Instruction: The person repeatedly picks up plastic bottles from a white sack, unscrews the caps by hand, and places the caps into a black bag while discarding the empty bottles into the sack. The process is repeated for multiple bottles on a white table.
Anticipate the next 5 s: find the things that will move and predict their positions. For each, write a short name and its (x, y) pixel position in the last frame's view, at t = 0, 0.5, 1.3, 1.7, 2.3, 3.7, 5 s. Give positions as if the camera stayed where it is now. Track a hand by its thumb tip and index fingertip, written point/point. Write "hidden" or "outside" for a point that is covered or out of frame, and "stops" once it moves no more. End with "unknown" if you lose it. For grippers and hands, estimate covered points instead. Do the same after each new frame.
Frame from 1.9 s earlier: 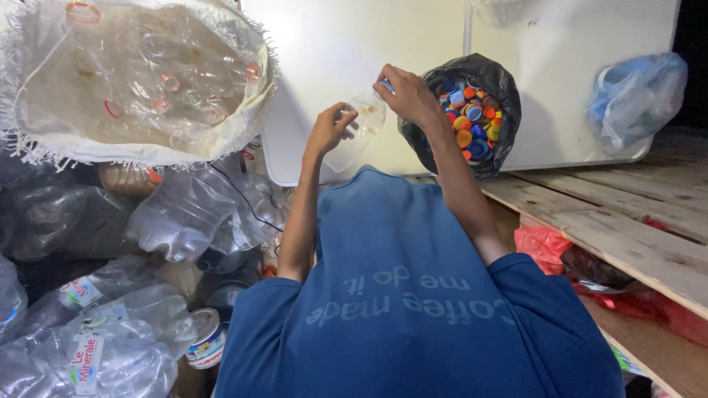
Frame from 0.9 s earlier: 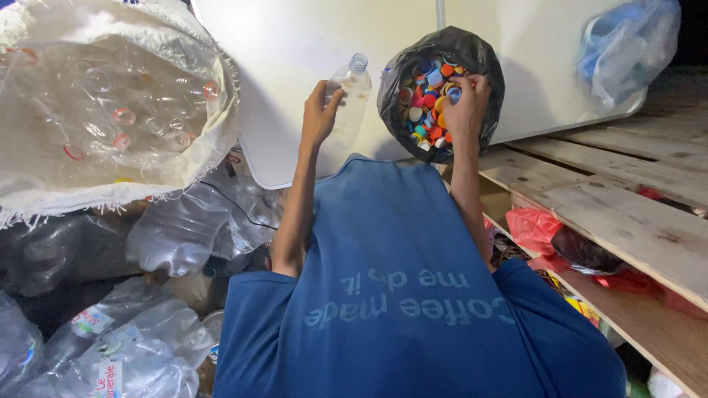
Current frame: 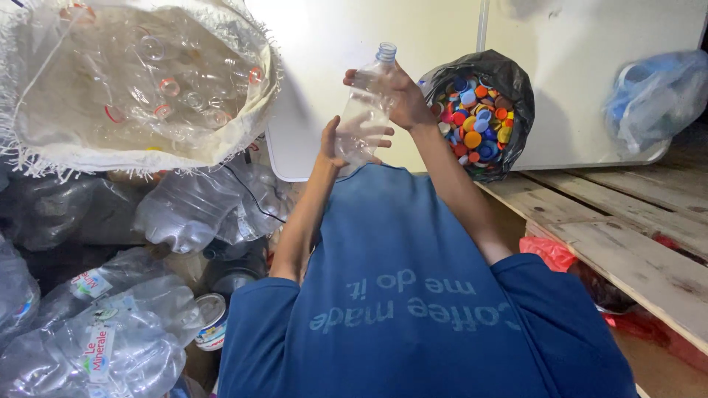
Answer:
large clear plastic bottle: (366, 108) (378, 101) (387, 114) (393, 98) (382, 81) (327, 105) (117, 141)
left hand: (338, 116)/(379, 111) (387, 132)/(385, 126) (350, 125)/(407, 128) (385, 145)/(402, 129) (389, 107)/(378, 89) (326, 131)/(338, 126) (133, 163)/(61, 153)
right hand: (390, 80)/(370, 56) (374, 88)/(367, 66) (395, 96)/(360, 86) (382, 98)/(366, 79) (359, 64)/(366, 52) (297, 101)/(290, 85) (93, 139)/(74, 108)

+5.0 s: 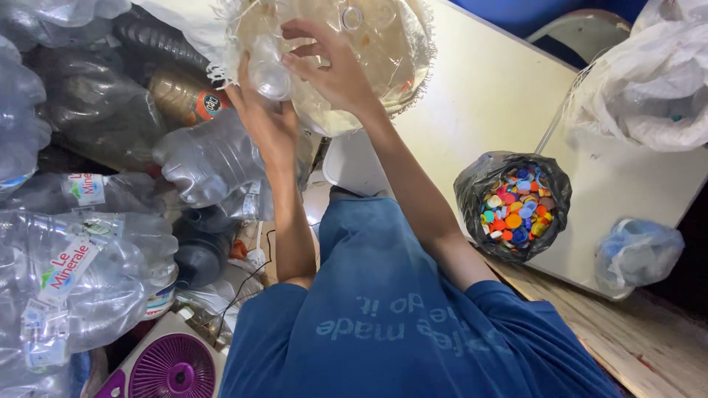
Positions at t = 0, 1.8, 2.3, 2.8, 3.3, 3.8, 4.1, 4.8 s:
large clear plastic bottle: (271, 69) (358, 30) stops
small clear plastic bottle: hidden hidden hidden (543, 147) (502, 164) (501, 163) (499, 169) (471, 172)
left hand: (288, 98)/(251, 56) (530, 174)/(539, 162) (528, 167)/(536, 156) (547, 164)/(565, 137) (500, 170)/(522, 152) (508, 185)/(514, 157) (509, 192)/(518, 162) (485, 186)/(478, 175)

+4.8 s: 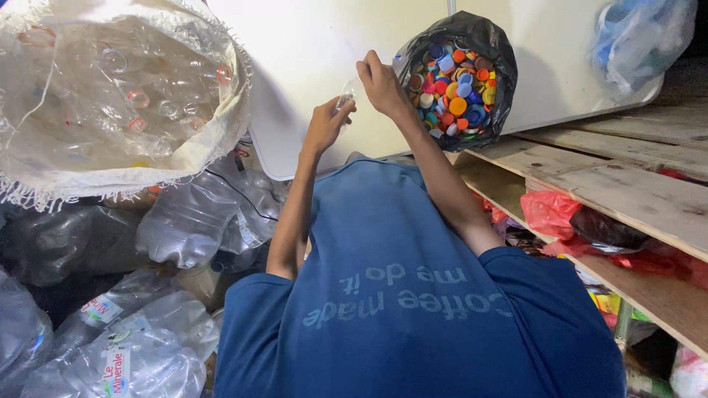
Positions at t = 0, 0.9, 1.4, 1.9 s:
left hand: (353, 104)/(348, 97) (341, 90)/(320, 77) (421, 94)/(406, 62) (417, 89)/(395, 77)
right hand: (359, 64)/(368, 68) (390, 78)/(391, 71) (448, 97)/(463, 80) (433, 134)/(449, 101)

